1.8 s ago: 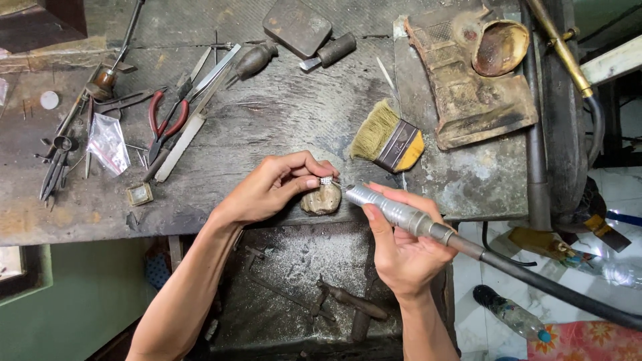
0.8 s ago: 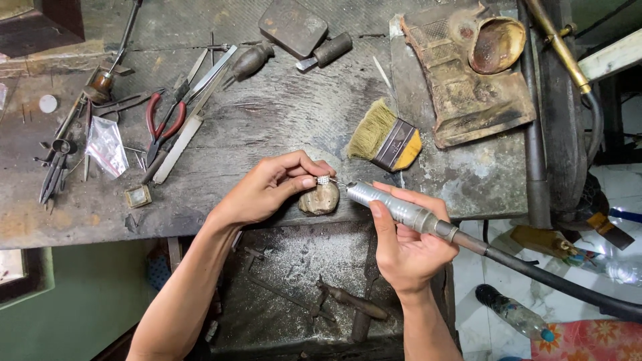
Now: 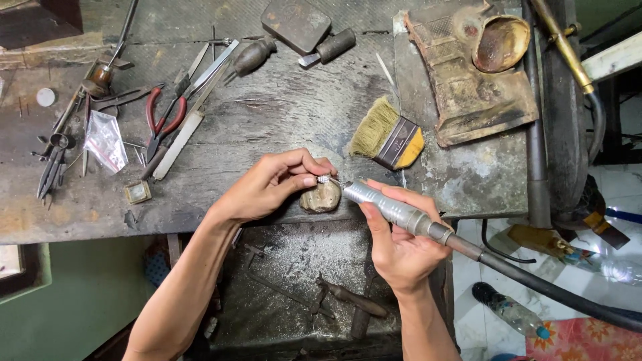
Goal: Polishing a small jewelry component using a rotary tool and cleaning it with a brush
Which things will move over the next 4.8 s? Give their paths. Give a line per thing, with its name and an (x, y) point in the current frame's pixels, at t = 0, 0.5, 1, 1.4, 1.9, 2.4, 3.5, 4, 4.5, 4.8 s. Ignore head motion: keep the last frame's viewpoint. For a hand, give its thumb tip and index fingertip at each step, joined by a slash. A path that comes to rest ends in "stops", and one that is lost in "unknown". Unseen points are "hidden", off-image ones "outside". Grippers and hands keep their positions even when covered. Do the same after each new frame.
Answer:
small silver ring: (324, 178) (323, 179) (324, 178) (324, 178) (324, 178) (324, 178) (324, 179) (324, 179) (322, 177) (308, 186)
silver rotary tool handpiece: (391, 208) (389, 207) (395, 209) (393, 209) (388, 212) (397, 211) (391, 205) (395, 208) (499, 110) (491, 101)
left hand: (317, 181)/(326, 176) (317, 181)/(327, 176) (314, 181)/(326, 174) (315, 181)/(327, 174) (317, 182)/(326, 177) (315, 181)/(326, 175) (317, 180)/(327, 175) (317, 183)/(326, 177) (312, 180)/(319, 172) (301, 193)/(313, 173)
right hand: (364, 204)/(383, 192) (360, 201)/(379, 190) (368, 204)/(388, 191) (365, 205)/(386, 194) (358, 206)/(377, 195) (367, 203)/(387, 192) (357, 196)/(374, 186) (356, 198)/(371, 188) (497, 119)/(493, 117) (444, 137)/(478, 112)

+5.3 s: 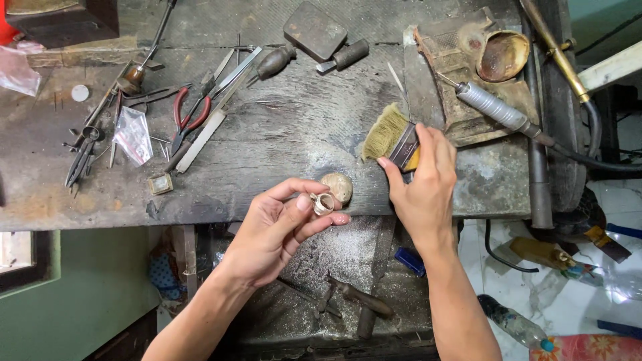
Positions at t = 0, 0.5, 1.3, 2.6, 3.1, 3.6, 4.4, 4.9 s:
small silver ring: (324, 204) (311, 219) (299, 231) (323, 227) stops
yellow-handled brush: (395, 140) (390, 197) (343, 238) (335, 235) (334, 232) (335, 232) (346, 234) (344, 241)
left hand: (306, 198)/(325, 188) (324, 230)/(323, 202) (305, 237)/(300, 203) (320, 234)/(322, 217) (317, 234)/(317, 205) (319, 236)/(315, 203) (319, 241)/(313, 207) (318, 241)/(314, 208)
right hand: (385, 159)/(418, 124) (391, 208)/(404, 190) (348, 249)/(361, 237) (328, 238)/(333, 225) (328, 235)/(331, 223) (332, 234)/(334, 224) (356, 231)/(361, 222) (347, 236)/(353, 227)

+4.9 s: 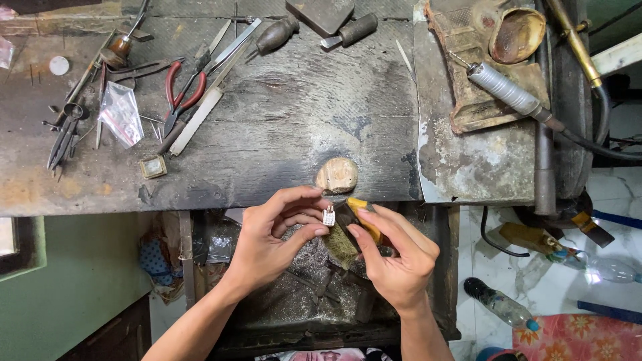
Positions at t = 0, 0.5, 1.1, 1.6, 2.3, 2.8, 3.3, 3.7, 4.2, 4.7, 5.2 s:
small silver ring: (329, 217) (328, 215) (325, 211) (323, 214) (332, 242) (339, 271) (335, 255) (332, 243) (326, 247) (323, 235) hidden
yellow-handled brush: (351, 229) (355, 222) (436, 232) (367, 215) (391, 85) (394, 170) (390, 199) (391, 208) (450, 172) (353, 219) (318, 117)
left hand: (324, 229)/(320, 195) (324, 228)/(318, 191) (319, 223)/(311, 186) (320, 223)/(315, 194) (332, 250)/(349, 227) (341, 272)/(345, 269) (323, 264)/(335, 259) (330, 247)/(343, 232) (333, 257)/(325, 248) (329, 246)/(324, 245) (331, 258)/(323, 245)
right hand: (354, 223)/(361, 214) (364, 219)/(371, 210) (452, 258)/(517, 242) (381, 227)/(397, 209) (411, 110)/(397, 84) (427, 177)/(383, 175) (411, 220)/(374, 212) (414, 224)/(405, 204) (455, 193)/(457, 173) (369, 244)/(344, 224) (312, 131)/(301, 100)

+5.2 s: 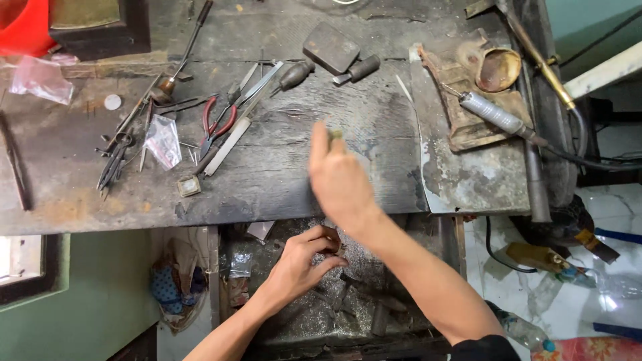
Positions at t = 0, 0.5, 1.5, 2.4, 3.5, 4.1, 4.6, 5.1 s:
yellow-handled brush: (335, 137) (311, 136) (261, 134) (314, 218) (345, 184) (412, 182) (337, 226) (357, 138)
left hand: (348, 265)/(340, 254) (333, 254)/(333, 253) (331, 269)/(334, 240) (306, 263)/(316, 265) (336, 250)/(341, 238) (333, 248)/(332, 232) (313, 242)/(326, 229) (328, 246)/(325, 231)
right hand: (330, 149)/(320, 124) (332, 203)/(290, 174) (285, 142)/(253, 130) (328, 235)/(305, 217) (367, 180)/(341, 186) (430, 199)/(414, 181) (341, 245)/(323, 225) (344, 161)/(346, 129)

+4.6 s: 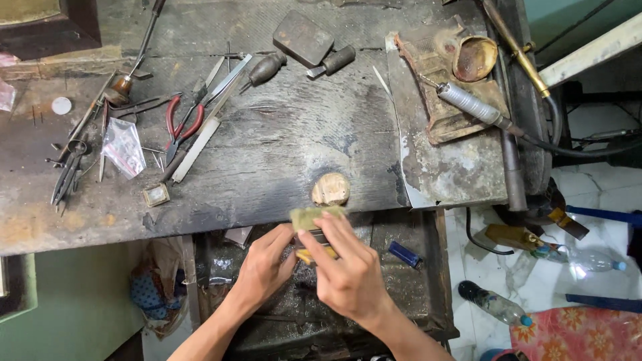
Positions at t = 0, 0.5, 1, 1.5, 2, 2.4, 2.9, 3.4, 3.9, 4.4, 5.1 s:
small silver ring: (306, 240) (304, 241) hidden hidden hidden hidden hidden hidden (318, 222) (304, 210) (286, 195)
yellow-handled brush: (317, 231) (334, 136) (322, 177) (309, 222) (284, 227) (322, 232) (332, 250) (348, 232) (367, 236) (398, 198) (422, 186)
left hand: (293, 246)/(306, 232) (309, 251)/(305, 235) (300, 247)/(293, 244) (297, 254)/(303, 235) (307, 256)/(310, 255) (330, 295)/(329, 284) (299, 235)/(314, 237) (327, 239)/(327, 220) (319, 231)/(320, 219) (301, 217)/(304, 203) (322, 277)/(322, 256)
right hand: (321, 250)/(302, 231) (322, 161)/(322, 127) (304, 202)/(284, 170) (330, 246)/(291, 219) (309, 229)/(284, 224) (335, 253)/(329, 221) (332, 255)/(337, 247) (352, 244)/(363, 232) (366, 252)/(382, 239) (396, 202)/(417, 221) (424, 189)/(434, 187)

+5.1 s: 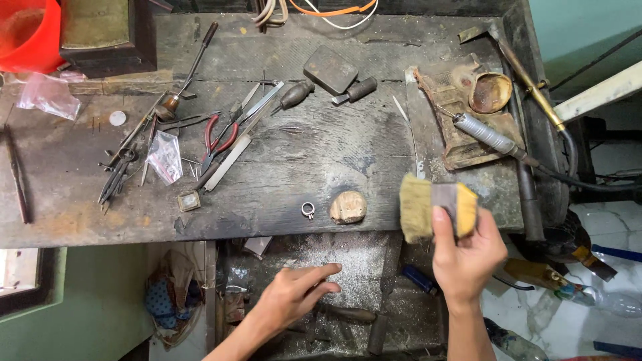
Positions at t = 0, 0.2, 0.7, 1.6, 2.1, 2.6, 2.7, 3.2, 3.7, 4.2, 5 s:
yellow-handled brush: (437, 209) (411, 178) (222, 197) (184, 161) stops
left hand: (337, 292)/(337, 271) (322, 301)/(352, 276) (325, 303)/(347, 281) (309, 347)/(342, 346) unknown
right hand: (440, 211)/(449, 211) (409, 180)/(430, 170) (229, 190)/(229, 154) (252, 340)/(253, 325) (295, 332)/(288, 310) (332, 267)/(272, 273) (339, 271)/(267, 275) (323, 304)/(313, 270) (374, 122)/(367, 101) (374, 126)/(360, 122) (371, 123)/(359, 112)

